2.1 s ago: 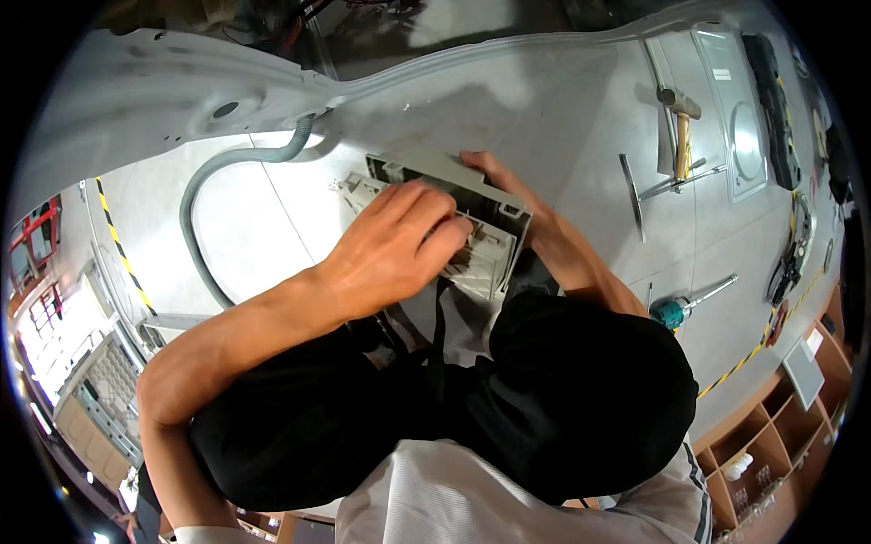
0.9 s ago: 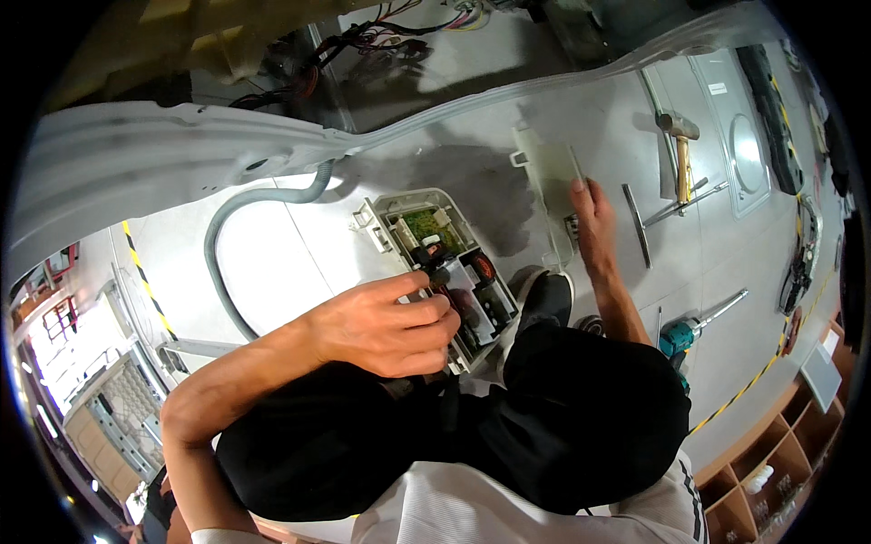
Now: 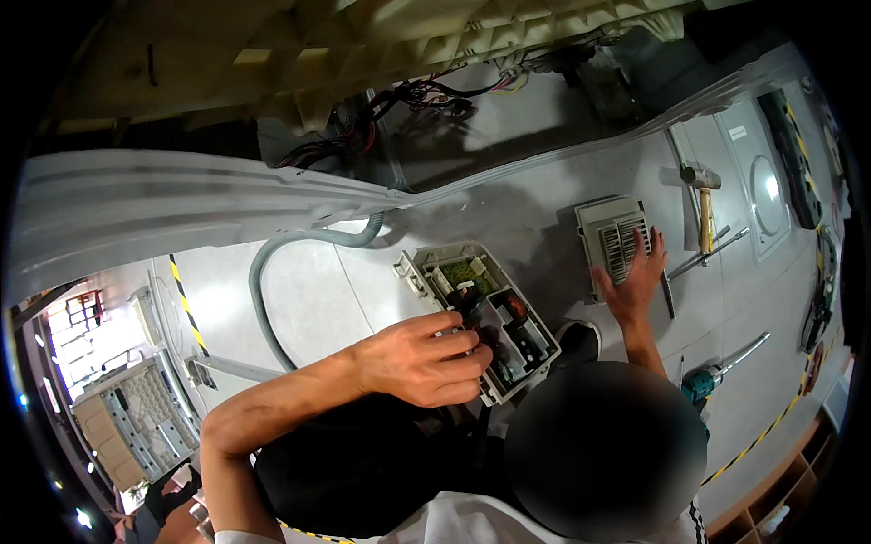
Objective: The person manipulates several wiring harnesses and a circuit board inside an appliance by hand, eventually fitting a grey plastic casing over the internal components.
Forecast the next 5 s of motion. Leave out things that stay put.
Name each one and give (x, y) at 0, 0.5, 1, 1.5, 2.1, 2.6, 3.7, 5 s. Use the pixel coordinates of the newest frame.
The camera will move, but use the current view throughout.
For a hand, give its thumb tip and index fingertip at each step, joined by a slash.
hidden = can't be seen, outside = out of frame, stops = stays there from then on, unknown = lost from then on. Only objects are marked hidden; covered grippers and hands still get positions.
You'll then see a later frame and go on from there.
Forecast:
grey housing with circuit board: (482, 316) (507, 296) (589, 295) (580, 291) (583, 280) (600, 260) (584, 261) (578, 261)
multicolored wiring harness with white connectors: (422, 97) (422, 97) (422, 97) (420, 105) (407, 119) (478, 142) (468, 210) (471, 225)
left hand: (463, 376)/(451, 372) (473, 352)/(468, 347) (471, 174)/(478, 160) (418, 138)/(422, 111) (415, 130)/(405, 124) (454, 151)/(473, 114) (437, 245)/(432, 220) (469, 257)/(472, 251)
right hand: (600, 262)/(637, 232) (541, 272)/(524, 257) (615, 296)/(613, 269) (613, 287)/(608, 266) (619, 272)/(616, 251) (632, 258)/(626, 229) (613, 263)/(617, 238) (608, 262)/(617, 233)

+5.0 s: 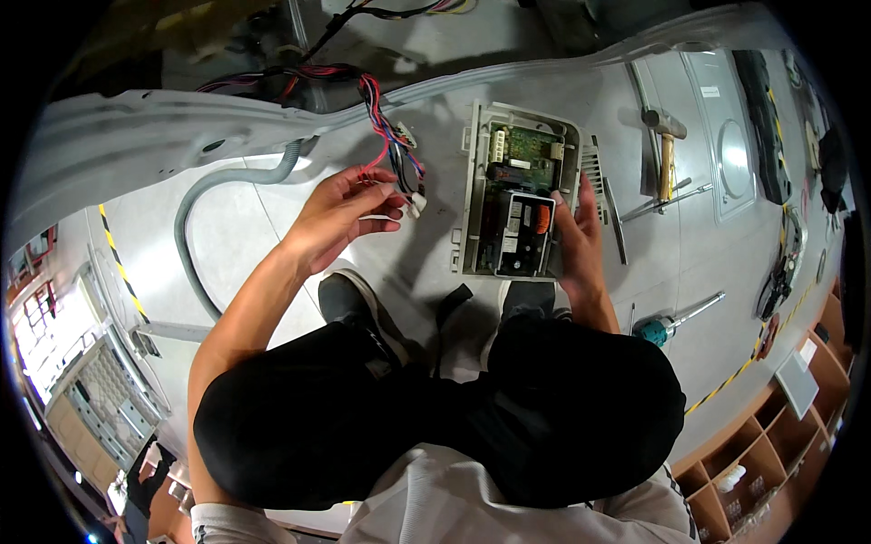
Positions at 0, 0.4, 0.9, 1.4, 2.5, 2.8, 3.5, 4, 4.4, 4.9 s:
grey housing with circuit board: (520, 193) (514, 196) (504, 203) (503, 206) (498, 203) (498, 202) (499, 197) (491, 175) (480, 180) (481, 135)
multicolored wiring harness with white connectors: (392, 150) (393, 152) (394, 149) (389, 147) (369, 154) (371, 154) (361, 153) (354, 134) (354, 132) (355, 114)
left hand: (389, 185)/(395, 180) (397, 189)/(398, 184) (394, 183)/(396, 176) (372, 182)/(375, 170) (389, 151)/(391, 148) (388, 158)/(393, 147) (367, 159)/(367, 139) (365, 146)/(371, 132) (371, 130)/(377, 145) (370, 117)/(377, 111)
right hand: (555, 196)/(567, 166) (550, 197)/(556, 171) (541, 201)/(532, 189) (536, 202)/(530, 192) (533, 201)/(526, 187) (533, 200)/(525, 186) (536, 196)/(529, 186) (530, 170)/(525, 160) (518, 170)/(514, 162) (523, 126)/(521, 126)

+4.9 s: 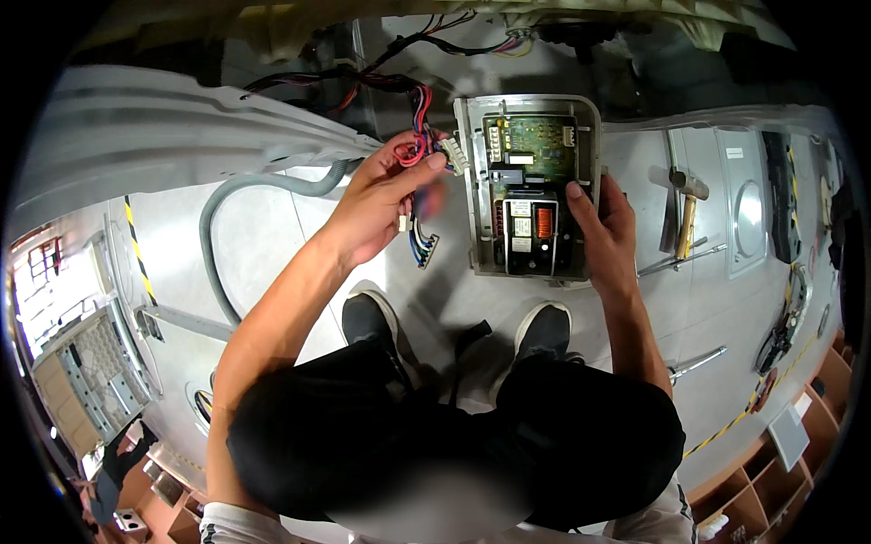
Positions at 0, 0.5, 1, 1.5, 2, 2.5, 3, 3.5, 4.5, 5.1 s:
grey housing with circuit board: (531, 188) (520, 189) (535, 191) (526, 193) (514, 187) (510, 185) (505, 187) (518, 194) (507, 202) (509, 204)
multicolored wiring harness with white connectors: (421, 150) (419, 152) (419, 150) (415, 151) (418, 151) (414, 151) (411, 155) (398, 158) (389, 170) (390, 168)
left hand: (434, 156)/(440, 149) (444, 156)/(448, 158) (435, 157)/(441, 154) (431, 149)/(442, 152) (437, 149)/(441, 165) (437, 155)/(431, 168) (434, 163)/(426, 174) (413, 170)/(421, 171) (410, 191)/(414, 174) (413, 187)/(417, 171)
right hand: (571, 185)/(568, 184) (558, 188)/(555, 179) (573, 188)/(568, 185) (565, 191)/(562, 186) (550, 185)/(553, 163) (547, 184)/(550, 160) (539, 185)/(547, 157) (558, 193)/(556, 171) (552, 205)/(552, 177) (553, 200)/(546, 197)

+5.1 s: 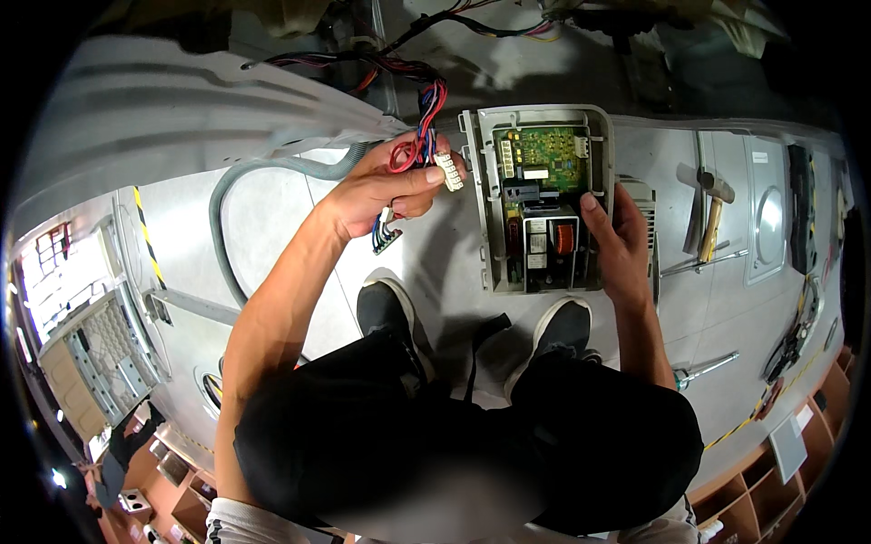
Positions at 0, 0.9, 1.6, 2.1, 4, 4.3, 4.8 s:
grey housing with circuit board: (540, 197) (532, 194) (522, 192) (524, 188) (543, 179) stops
multicolored wiring harness with white connectors: (415, 154) (437, 151) (435, 142) (437, 141) (470, 146) (472, 150) (476, 152)
left hand: (439, 175)/(444, 157) (472, 173)/(462, 166) (477, 162)/(462, 164) (477, 159)/(463, 154) (449, 151)/(455, 137) (441, 156)/(446, 145) (437, 162)/(445, 126)
right hand: (587, 196)/(579, 191) (568, 205)/(576, 175) (557, 201)/(570, 167) (559, 198)/(572, 164) (582, 183)/(580, 171) (584, 173)/(578, 168) (584, 172)/(575, 170)

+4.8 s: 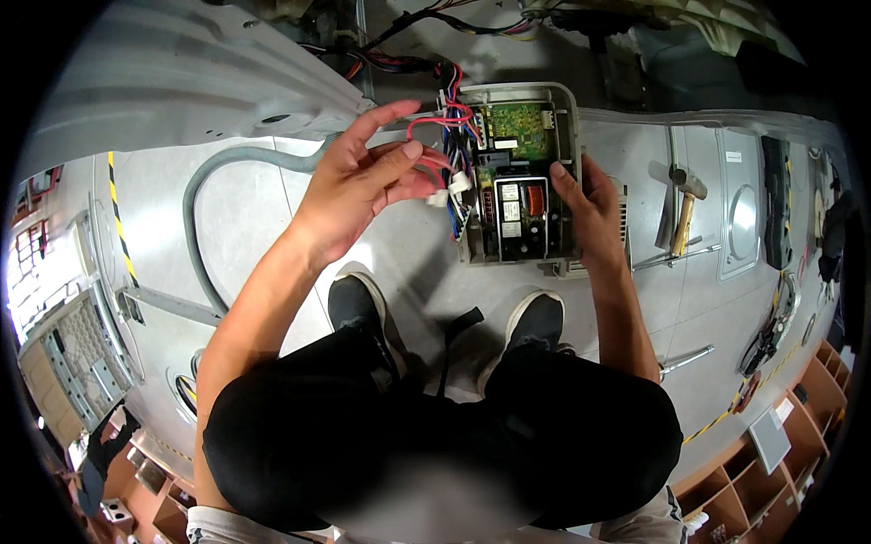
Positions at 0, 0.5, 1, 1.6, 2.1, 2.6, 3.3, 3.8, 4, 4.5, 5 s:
grey housing with circuit board: (519, 174) (514, 175) (512, 177) (507, 178) (504, 181) (502, 181) (500, 182) (499, 184) (509, 183) stops
multicolored wiring harness with white connectors: (450, 139) (454, 140) (450, 141) (447, 142) (444, 142) (445, 143) (445, 144) (443, 145) (447, 140) (448, 139) (435, 130)
left hand: (413, 147)/(421, 114) (418, 172)/(430, 118) (436, 175)/(452, 155) (437, 180)/(436, 168) (435, 186)/(442, 168) (425, 174)/(443, 157) (431, 182)/(429, 170) (426, 179)/(442, 165) (403, 152)/(416, 135) (437, 184)/(460, 168) (376, 165)/(404, 149)
right hand: (556, 162)/(548, 161) (553, 165)/(545, 163) (548, 168)/(540, 163) (544, 172)/(536, 166) (542, 173)/(535, 168) (541, 176)/(532, 168) (539, 178)/(532, 170) (538, 178)/(530, 171) (548, 177)/(538, 170) (544, 175)/(536, 163) (549, 167)/(537, 157)

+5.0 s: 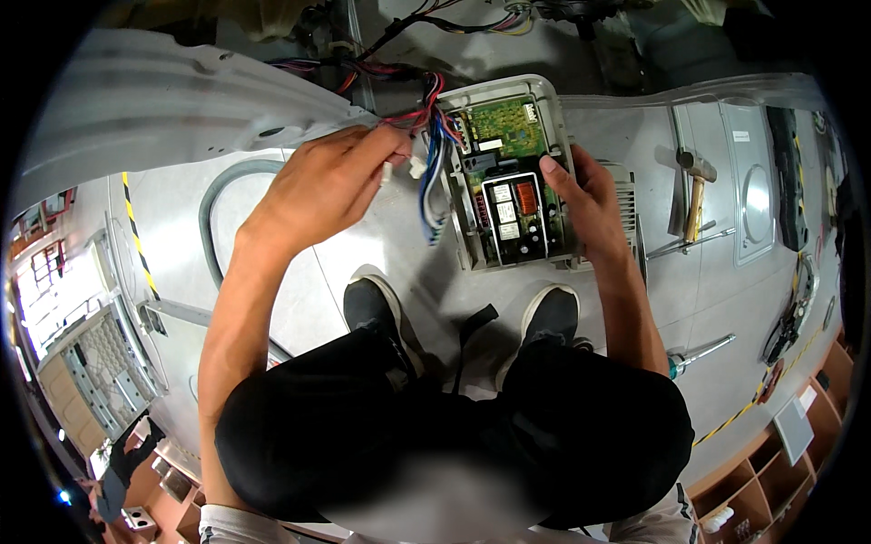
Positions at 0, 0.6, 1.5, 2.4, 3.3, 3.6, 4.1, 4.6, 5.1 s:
grey housing with circuit board: (509, 171) (505, 172) (494, 179) (495, 177) (484, 182) stops
left hand: (374, 169)/(398, 152) (405, 181)/(428, 170) (421, 200)/(439, 185) (418, 182)/(427, 165) (425, 172)/(431, 161) (426, 169)/(439, 152) (407, 165)/(420, 142) (423, 166)/(417, 141) (428, 172)/(417, 139)
right hand: (545, 158)/(535, 150) (542, 159)/(535, 149) (529, 171)/(525, 165) (533, 169)/(526, 165) (522, 177)/(516, 169) (525, 175)/(525, 156) (530, 175)/(533, 152) (525, 178)/(526, 167) (523, 175)/(521, 169)

